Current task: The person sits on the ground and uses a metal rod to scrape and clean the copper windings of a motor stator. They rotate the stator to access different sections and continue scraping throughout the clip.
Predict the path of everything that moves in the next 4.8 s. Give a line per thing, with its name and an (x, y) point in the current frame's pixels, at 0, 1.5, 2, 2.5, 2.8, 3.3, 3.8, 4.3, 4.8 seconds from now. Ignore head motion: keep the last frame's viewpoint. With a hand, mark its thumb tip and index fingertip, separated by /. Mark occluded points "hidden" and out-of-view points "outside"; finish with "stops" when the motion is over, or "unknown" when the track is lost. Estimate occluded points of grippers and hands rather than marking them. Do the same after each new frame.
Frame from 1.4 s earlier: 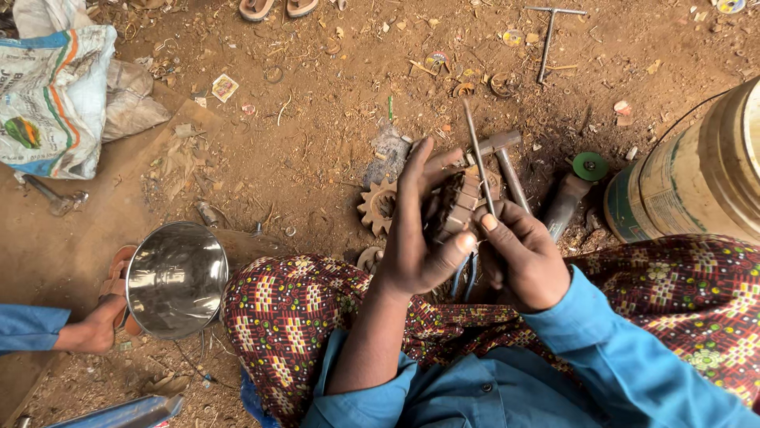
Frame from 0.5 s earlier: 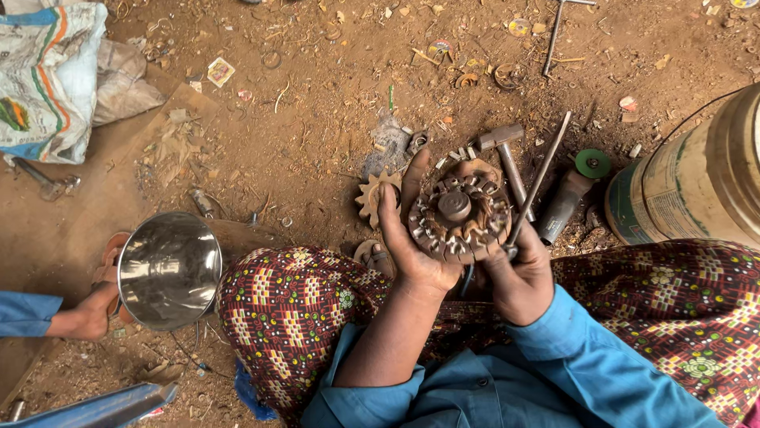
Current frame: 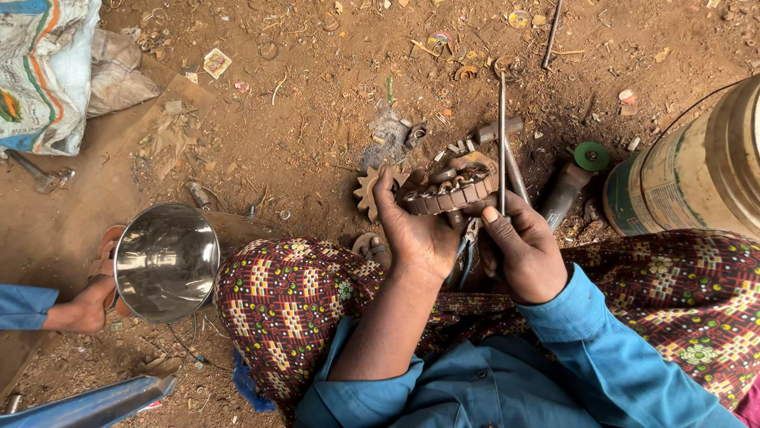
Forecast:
round motor stator with copper windings: (451, 191) (420, 193) (445, 206) (432, 202) (440, 204) (439, 205) (428, 206) (436, 210) (433, 199)
long metal rod (screwdriver): (502, 152) (490, 264) (516, 249) (518, 254) (528, 267) (520, 272) (488, 274) (475, 279) (483, 264)
left hand: (381, 173)/(418, 172) (374, 173)/(391, 152) (422, 176)/(435, 155) (413, 190)/(424, 153) (416, 193)/(429, 147) (411, 195)/(427, 150) (396, 192)/(410, 163) (402, 200)/(411, 169) (402, 190)/(420, 148)
right hand: (489, 213)/(469, 211) (533, 311)/(520, 306) (562, 297)/(562, 265) (566, 308)/(564, 300) (575, 318)/(574, 311) (575, 323)/(576, 309) (522, 319)/(518, 317) (498, 320)/(491, 322) (503, 311)/(500, 309)

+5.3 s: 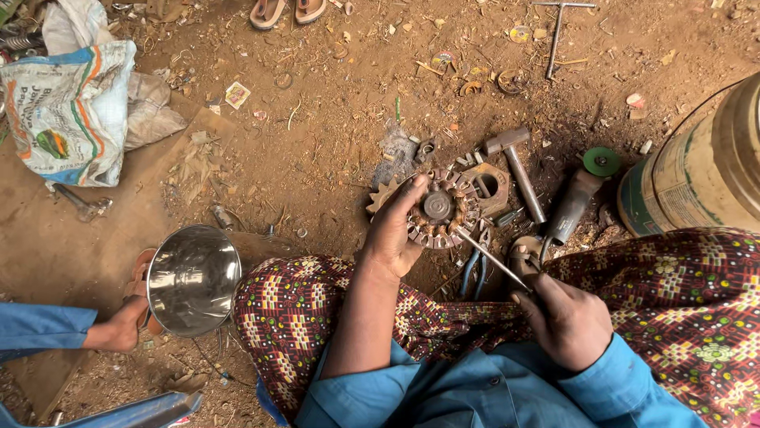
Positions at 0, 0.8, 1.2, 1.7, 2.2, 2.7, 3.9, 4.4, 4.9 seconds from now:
round motor stator with copper windings: (439, 209) (442, 218) (439, 222) (436, 209) (444, 197) (425, 197) (434, 184) (429, 193) (435, 192)
long metal rod (screwdriver): (495, 260) (509, 257) (499, 248) (487, 249) (464, 254) (480, 248) (459, 247) (477, 247) (464, 245)
left hand: (421, 181)/(436, 175) (435, 197)/(444, 183) (456, 198)/(425, 191) (430, 172)/(418, 183) (436, 169)/(424, 178) (396, 152)/(407, 179) (414, 166)/(415, 177) (383, 157)/(408, 170) (395, 163)/(416, 177)
right hand: (518, 302)/(528, 286) (544, 289)/(531, 274) (538, 275)/(528, 249) (524, 273)/(509, 273) (450, 290)/(445, 277) (524, 283)/(514, 280) (472, 282)/(459, 289) (506, 282)/(496, 289) (475, 276)/(465, 289)

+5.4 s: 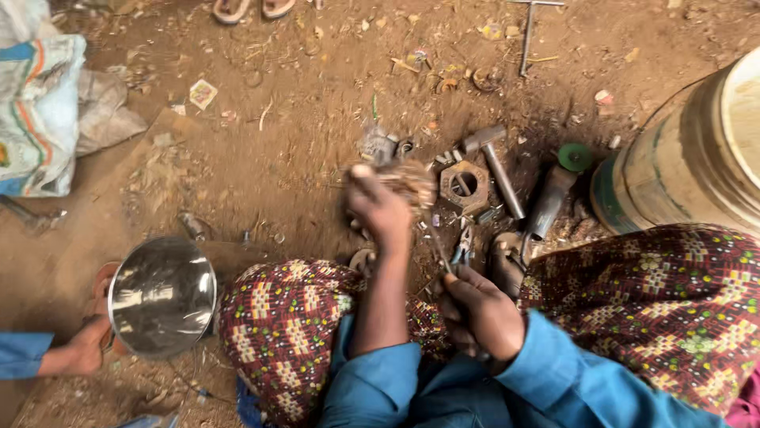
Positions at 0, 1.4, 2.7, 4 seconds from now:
round motor stator with copper windings: (406, 188) (427, 196) (426, 204) (427, 206)
long metal rod (screwdriver): (438, 247) (460, 249) (466, 240) (466, 237)
left hand: (362, 164)/(383, 166) (396, 149)/(410, 173) (395, 151)/(405, 167) (398, 149)/(412, 173)
right hand: (453, 271)/(443, 286) (474, 285)/(477, 292) (493, 266)/(494, 261) (493, 255)/(497, 256)

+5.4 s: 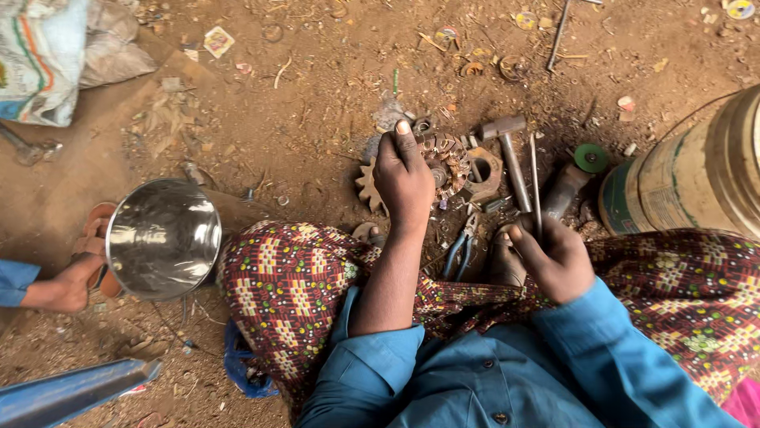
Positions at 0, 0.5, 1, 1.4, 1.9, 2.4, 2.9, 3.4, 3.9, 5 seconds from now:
round motor stator with copper windings: (441, 165) (469, 177) (442, 180) (449, 179) (456, 182) (469, 175) (471, 177) (450, 159) stops
long metal rod (screwdriver): (536, 187) (495, 156) (576, 162) (574, 150) (572, 135) (532, 141) (539, 171) (521, 189) (519, 211) (500, 220)
left hand: (408, 125)/(413, 139) (447, 142)/(443, 160) (403, 141)/(418, 154) (408, 140)/(424, 150) (425, 130)/(428, 144) (423, 125)/(431, 133) (418, 162)/(459, 150) (425, 140)/(441, 120) (426, 139)/(444, 106) (418, 133)/(453, 102)
right hand: (511, 235)/(508, 228) (478, 198)/(491, 202) (526, 189)/(520, 198) (689, 137)/(680, 147) (568, 163)/(567, 170) (511, 177)/(506, 186) (503, 195)/(496, 202) (525, 242)/(518, 204) (567, 255)/(559, 227) (537, 263)/(519, 251)

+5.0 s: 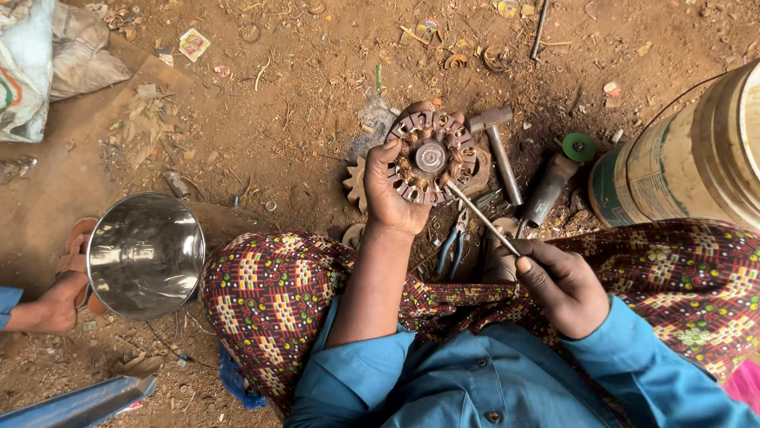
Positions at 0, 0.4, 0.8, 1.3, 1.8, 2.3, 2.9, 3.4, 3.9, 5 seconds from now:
round motor stator with copper windings: (430, 158) (427, 161) (432, 190) (428, 178) (422, 180) (418, 183) (438, 191) (447, 209) (450, 218) (445, 216)
long metal rod (screwdriver): (484, 220) (482, 219) (501, 230) (504, 211) (485, 218) (494, 220) (504, 219) (512, 246) (517, 250) (514, 255)
left hand: (393, 137)/(428, 102) (398, 147)/(429, 109) (432, 151)/(442, 144) (456, 167)/(443, 153) (441, 162)/(420, 158) (424, 150)/(415, 148) (447, 153)/(439, 160) (451, 163)/(450, 178) (454, 169)/(448, 186) (451, 166)/(445, 186)
right hand: (523, 264)/(506, 252) (520, 262)/(506, 252) (548, 263)/(548, 246) (547, 239)/(542, 232) (515, 249)/(515, 237) (538, 254)/(538, 259) (550, 253)/(541, 239) (545, 279)/(541, 266) (562, 286)/(558, 260) (566, 295)/(560, 272)

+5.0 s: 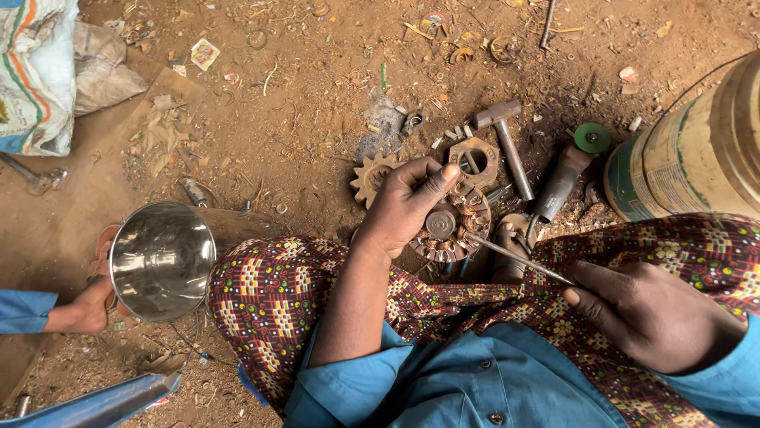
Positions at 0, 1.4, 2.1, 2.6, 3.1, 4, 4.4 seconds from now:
long metal rod (screwdriver): (522, 260) (510, 273) (518, 259) (519, 255) (514, 238) (499, 261) (473, 268)
left hand: (454, 172)/(449, 192) (449, 194)/(448, 207) (439, 185)/(454, 196) (445, 178)/(449, 175) (448, 171)/(454, 180) (460, 176)/(418, 167) (443, 166)/(431, 181)
right hand: (576, 303)/(571, 278) (544, 314)/(549, 296) (556, 295)/(561, 270) (550, 286)/(558, 265) (549, 278)/(555, 246) (537, 313)/(516, 287) (491, 308)/(475, 288)

